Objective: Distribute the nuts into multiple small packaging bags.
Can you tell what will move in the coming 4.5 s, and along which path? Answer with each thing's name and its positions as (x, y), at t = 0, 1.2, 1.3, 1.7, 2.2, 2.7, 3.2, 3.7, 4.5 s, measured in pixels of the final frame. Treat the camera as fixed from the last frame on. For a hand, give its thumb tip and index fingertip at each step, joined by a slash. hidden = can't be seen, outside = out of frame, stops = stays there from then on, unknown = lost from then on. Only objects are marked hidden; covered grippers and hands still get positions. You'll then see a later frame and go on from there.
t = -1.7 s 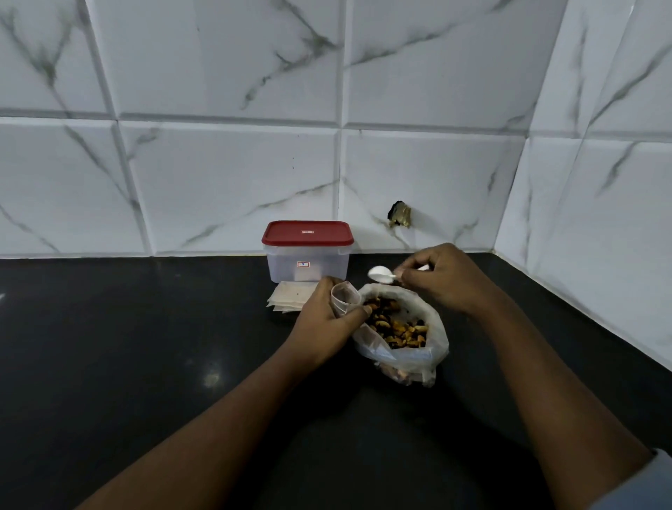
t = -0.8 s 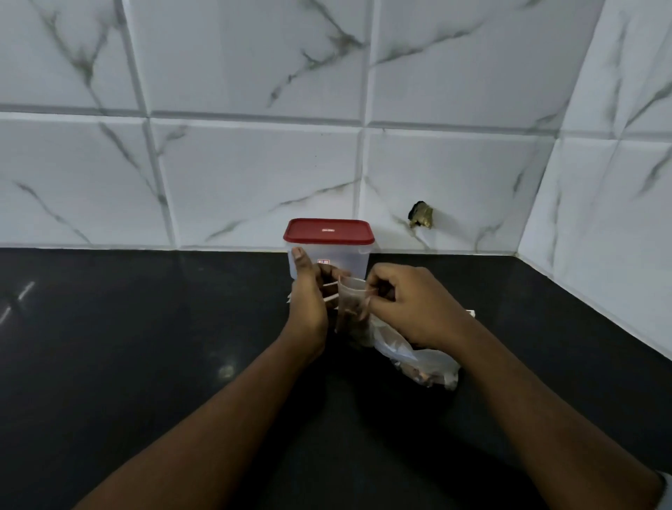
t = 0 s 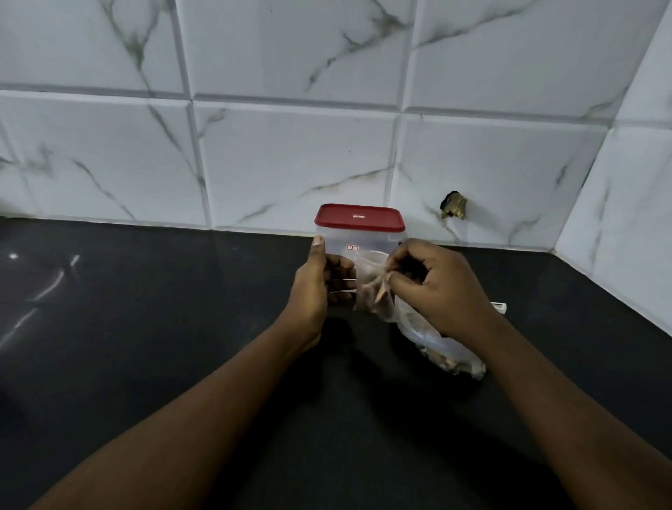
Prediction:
left hand: (320, 239)/(352, 270) (346, 240)/(382, 285) (375, 268)/(384, 284) (370, 266)/(377, 271) (371, 261)/(377, 262) (368, 261)/(377, 261) (377, 268)/(382, 271) (376, 267)/(382, 269) (356, 260)/(365, 263)
right hand: (391, 275)/(387, 271) (389, 275)/(386, 268) (393, 273)/(395, 259) (365, 283)/(374, 269) (383, 263)/(384, 262) (392, 260)/(392, 264) (391, 261)/(389, 269) (391, 263)/(393, 274) (390, 267)/(391, 276)

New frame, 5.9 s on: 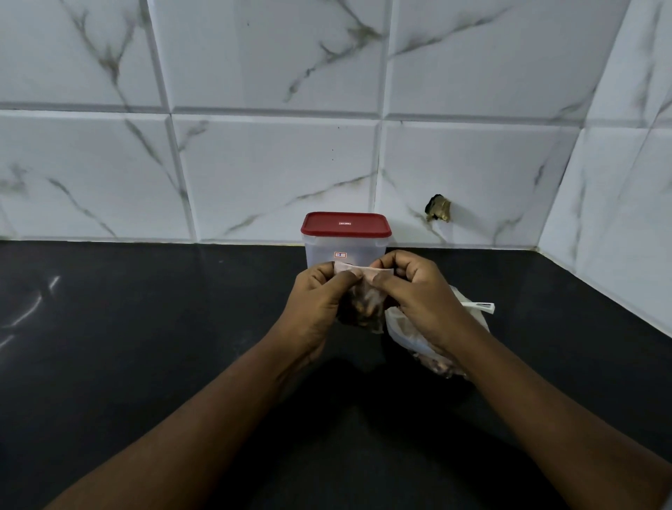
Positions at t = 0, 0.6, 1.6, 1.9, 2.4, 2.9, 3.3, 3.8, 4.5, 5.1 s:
small translucent packaging bag: (363, 297) (358, 293) (360, 292) (357, 289) (359, 283) (276, 267) (261, 290) (255, 295) stops
small translucent packaging bag: hidden hidden hidden hidden hidden (337, 285) (337, 285) (337, 285) (356, 287) (368, 254)
left hand: (354, 273)/(363, 278) (353, 270)/(359, 272) (357, 266)/(361, 272) (359, 270)/(365, 272) (346, 262)/(345, 272) (266, 245)/(267, 248) (252, 272)/(250, 276) (315, 280)/(305, 244) (346, 293)/(347, 249) (343, 236)/(352, 207)
right hand: (372, 275)/(371, 278) (381, 271)/(379, 281) (369, 267)/(370, 277) (374, 263)/(373, 275) (380, 259)/(379, 268) (373, 279)/(377, 288) (365, 289)/(365, 295) (376, 277)/(380, 287) (402, 264)/(394, 266) (409, 244)/(412, 250)

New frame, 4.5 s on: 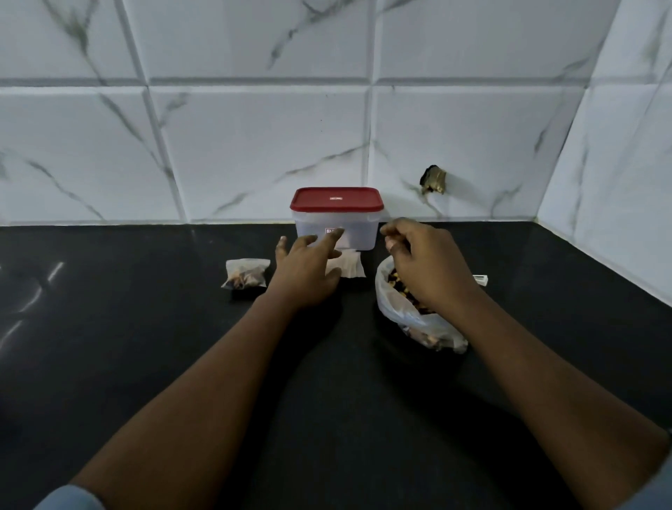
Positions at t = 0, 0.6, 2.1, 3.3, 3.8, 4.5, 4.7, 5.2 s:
small white plastic spoon: (479, 280) (479, 280) (479, 280) (479, 280) (479, 280) (479, 280) (479, 280) (439, 258)
small translucent packaging bag: (345, 263) (353, 227) (371, 235) (359, 236) (363, 253) (358, 254) (359, 258) (363, 262)
left hand: (337, 269)/(337, 225) (329, 210)/(337, 178) (379, 235)/(366, 193) (331, 240)/(326, 223) (377, 266)/(366, 228) (382, 254)/(365, 240) (385, 257)/(363, 249) (386, 269)/(370, 258)
right hand: (392, 237)/(384, 240) (398, 217)/(401, 223) (382, 239)/(373, 231) (388, 235)/(389, 224) (373, 249)/(368, 238) (416, 213)/(408, 204) (450, 258)/(453, 250) (454, 261)/(451, 261)

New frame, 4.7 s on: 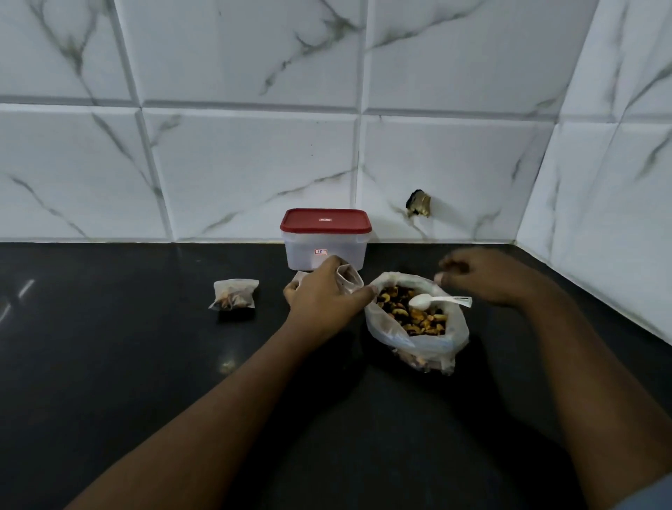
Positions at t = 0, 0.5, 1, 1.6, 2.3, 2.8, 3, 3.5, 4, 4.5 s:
small white plastic spoon: (435, 301) (426, 281) (414, 285) (425, 297) (424, 286) (394, 267) (376, 274) (387, 257) (417, 289) (416, 287)
small translucent packaging bag: (349, 280) (353, 284) (351, 285) (356, 289) stops
left hand: (373, 279)/(352, 270) (375, 291)/(358, 279) (374, 292)/(355, 277) (372, 293)/(359, 276) (378, 293)/(362, 279) (393, 304)/(369, 276) (389, 301)/(369, 276) (384, 296)/(364, 274) stops
right hand: (436, 280)/(439, 271) (440, 283)/(437, 283) (422, 290)/(421, 289) (434, 290)/(428, 293) (437, 283)/(432, 285) (410, 267)/(406, 265) (394, 277)/(390, 271) (404, 268)/(400, 260) (429, 291)/(417, 288) (426, 287)/(415, 285)

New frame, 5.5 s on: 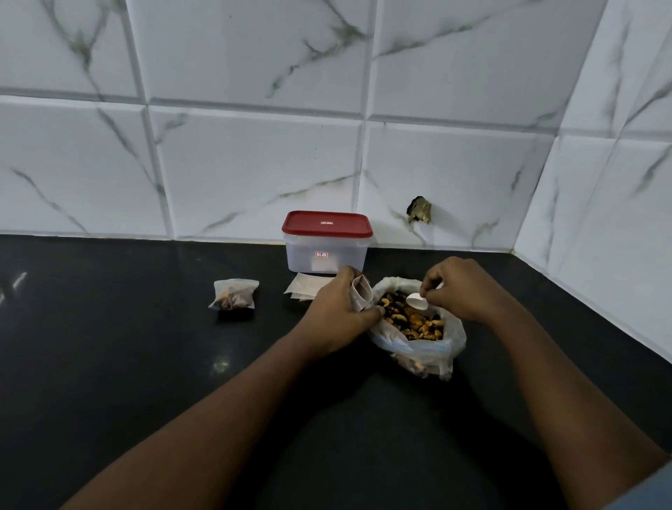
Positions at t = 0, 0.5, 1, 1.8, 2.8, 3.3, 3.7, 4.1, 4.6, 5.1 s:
small white plastic spoon: (420, 300) (417, 301) (421, 290) (390, 270) (417, 302) (420, 295) (417, 278) (369, 282) (391, 261) (420, 296)
right hand: (427, 294)/(420, 297) (430, 298)/(423, 297) (433, 286)/(427, 286) (410, 277)/(394, 266) (427, 295)/(423, 307) (430, 290)/(428, 298) (432, 274)/(424, 278) (386, 286)/(374, 281) (404, 269)/(395, 259) (430, 294)/(420, 297)

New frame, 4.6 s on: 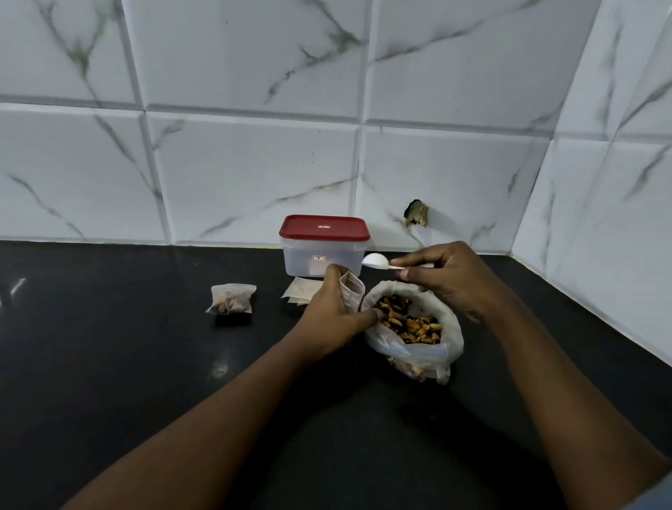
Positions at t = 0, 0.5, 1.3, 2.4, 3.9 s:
small white plastic spoon: (387, 265) (417, 299) (416, 298) (418, 306) (367, 289)
right hand: (401, 273)/(392, 263) (427, 297)/(418, 300) (427, 296)/(416, 299) (425, 299)/(422, 307) (387, 293)/(372, 283)

